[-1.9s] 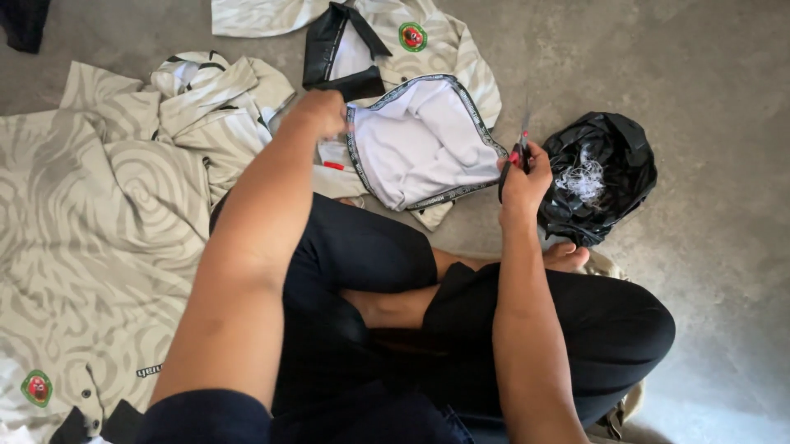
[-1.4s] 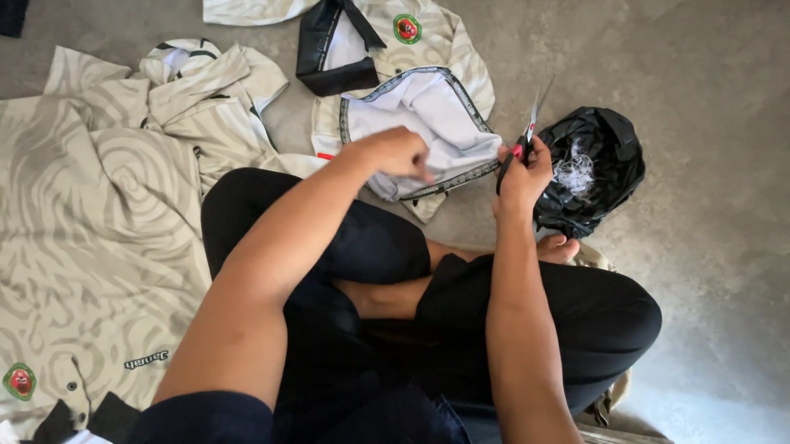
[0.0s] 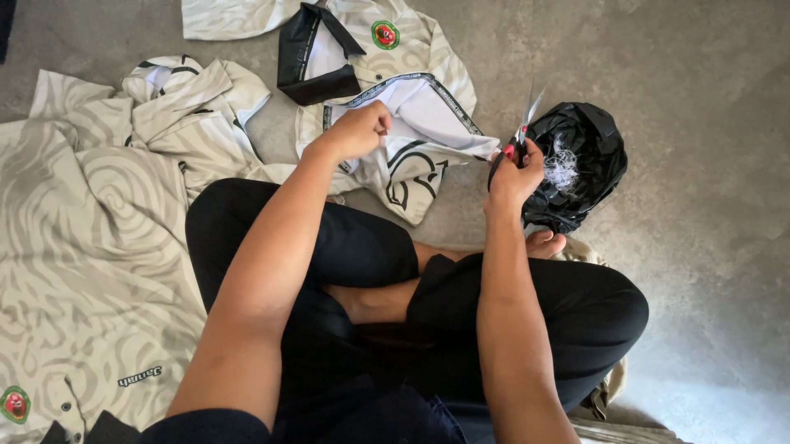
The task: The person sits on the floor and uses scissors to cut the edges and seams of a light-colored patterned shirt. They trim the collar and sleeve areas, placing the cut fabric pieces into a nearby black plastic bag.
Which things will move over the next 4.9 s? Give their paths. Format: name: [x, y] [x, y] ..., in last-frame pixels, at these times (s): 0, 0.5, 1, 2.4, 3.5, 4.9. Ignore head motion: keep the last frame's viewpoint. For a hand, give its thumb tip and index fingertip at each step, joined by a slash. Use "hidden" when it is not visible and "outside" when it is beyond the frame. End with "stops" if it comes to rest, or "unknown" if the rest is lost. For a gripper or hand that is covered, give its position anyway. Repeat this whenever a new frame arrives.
cream swirl-patterned shirt with black collar: [393, 105] [393, 102] [395, 103] [397, 110] [394, 116] [412, 128]
red and black scissors: [521, 136] [499, 129] [468, 142] [466, 122] [450, 151] [496, 151]
left hand: [374, 140]/[387, 129] [388, 149]/[402, 130] [373, 134]/[358, 102] [381, 183]/[365, 131] [411, 173]/[420, 168] [500, 69]/[524, 55]
right hand: [496, 152]/[522, 137] [477, 148]/[500, 124] [468, 162]/[476, 141] [454, 142]/[468, 125] [431, 169]/[448, 151] [473, 154]/[495, 159]

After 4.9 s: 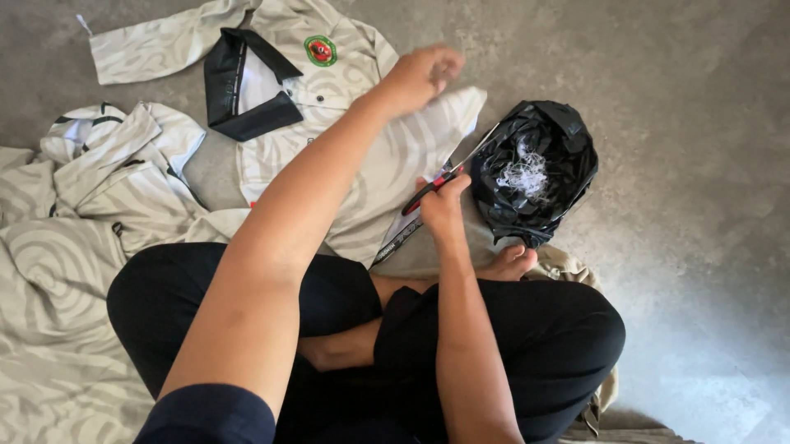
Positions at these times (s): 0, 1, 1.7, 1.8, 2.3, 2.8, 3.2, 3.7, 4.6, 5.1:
cream swirl-patterned shirt with black collar: [358, 154] [348, 125] [350, 140] [355, 141] [365, 133] [352, 142] [361, 138] stops
red and black scissors: [447, 173] [380, 190] [378, 191] [373, 191] [367, 189] [383, 185] [503, 186] [555, 230] [585, 206] [583, 205]
black plastic bag with scraps: [533, 173] [533, 173] [533, 173] [533, 173] [533, 173] [533, 173] [533, 173] [549, 178] [621, 152] [625, 150]
left hand: [437, 85]/[462, 66] [293, 154]/[284, 105] [276, 201]/[295, 164] [279, 204]/[295, 168] [297, 190]/[259, 144] [309, 176]/[307, 153] [359, 237]/[367, 199] [355, 232]/[363, 198] [349, 232]/[359, 198] [343, 226]/[352, 196]
right hand: [423, 179]/[447, 181] [348, 214]/[373, 194] [347, 207]/[370, 187] [339, 203]/[361, 188] [344, 205]/[364, 186] [371, 209]/[386, 189] [505, 202]/[511, 179] [552, 248]/[558, 246] [592, 213]/[608, 207] [396, 262]/[385, 220]

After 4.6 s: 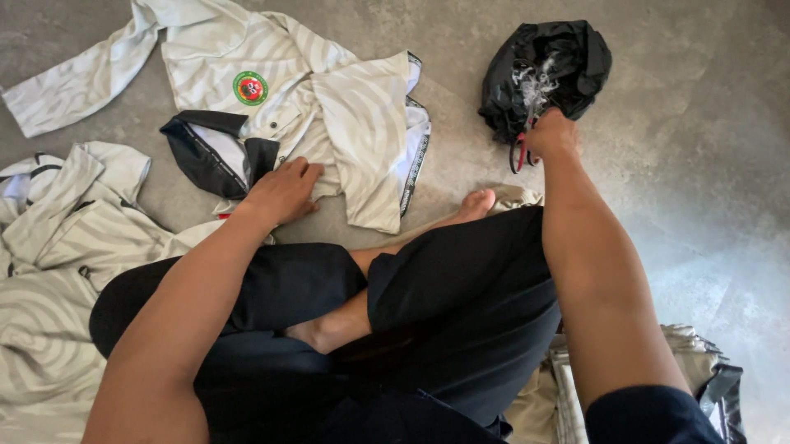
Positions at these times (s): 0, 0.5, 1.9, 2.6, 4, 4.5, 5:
cream swirl-patterned shirt with black collar: [304, 117] [304, 117] [327, 126] [356, 101] [350, 99] [344, 104] [346, 95]
left hand: [315, 208]/[317, 174] [309, 206]/[310, 176] [253, 114]/[246, 88] [317, 42]/[310, 24] [255, 185]/[252, 175] [187, 170]/[170, 155] [202, 136]/[164, 122]
right hand: [531, 136]/[544, 129] [364, 220]/[344, 185] [414, 103]/[416, 81] [449, 7]/outside [339, 228]/[323, 188] [270, 198]/[255, 155] [253, 170]/[263, 167]

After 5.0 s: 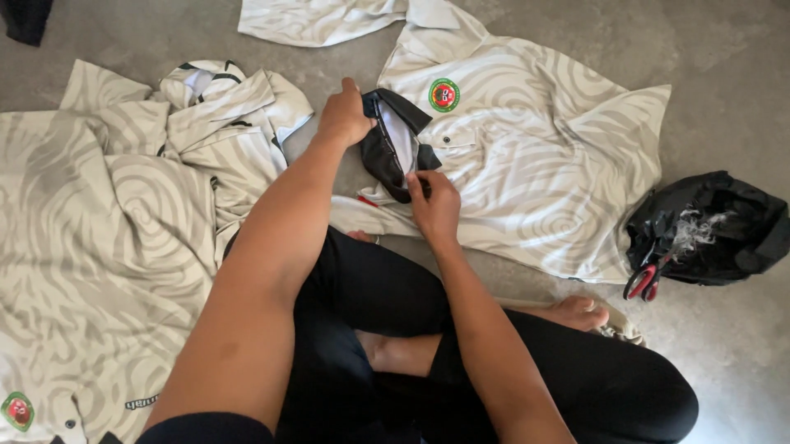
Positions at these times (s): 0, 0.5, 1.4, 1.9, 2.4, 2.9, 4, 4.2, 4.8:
cream swirl-patterned shirt with black collar: [518, 148] [519, 146] [520, 149] [523, 153] [520, 157] [527, 160] [531, 158] [531, 161] [520, 157]
red and black scissors: [658, 264] [658, 264] [658, 264] [658, 264] [665, 264] [673, 264] [704, 284] [721, 282] [510, 221]
left hand: [376, 120]/[350, 92] [357, 102]/[357, 74] [416, 114]/[415, 113] [432, 124]/[426, 121] [442, 154]/[441, 143] [435, 148]/[429, 143] stops
right hand: [408, 176]/[414, 176] [399, 184]/[413, 170] [444, 186]/[442, 159] [443, 182]/[444, 161] [649, 227]/[644, 227] [653, 283]/[680, 282] [709, 273]/[697, 287] [736, 270]/[698, 283] [510, 246]/[497, 239]

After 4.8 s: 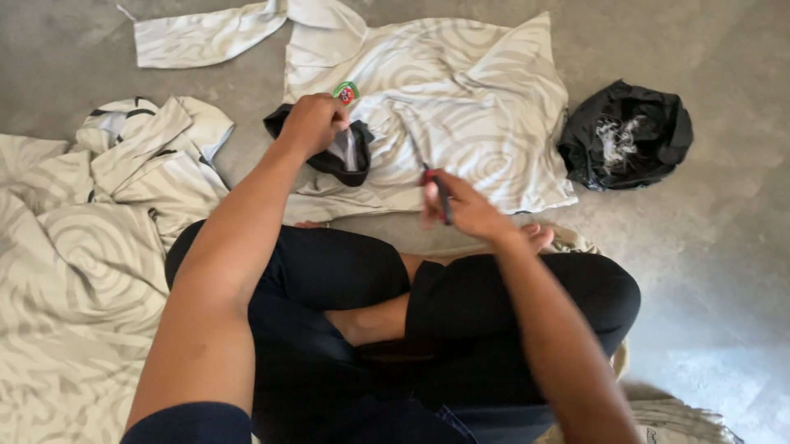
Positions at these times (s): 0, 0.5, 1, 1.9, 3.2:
red and black scissors: [427, 170] [356, 165] stops
right hand: [424, 189]/[416, 188] [381, 171]/[350, 185] [383, 171]/[351, 187] [386, 168]/[355, 185] [390, 168]/[353, 183]

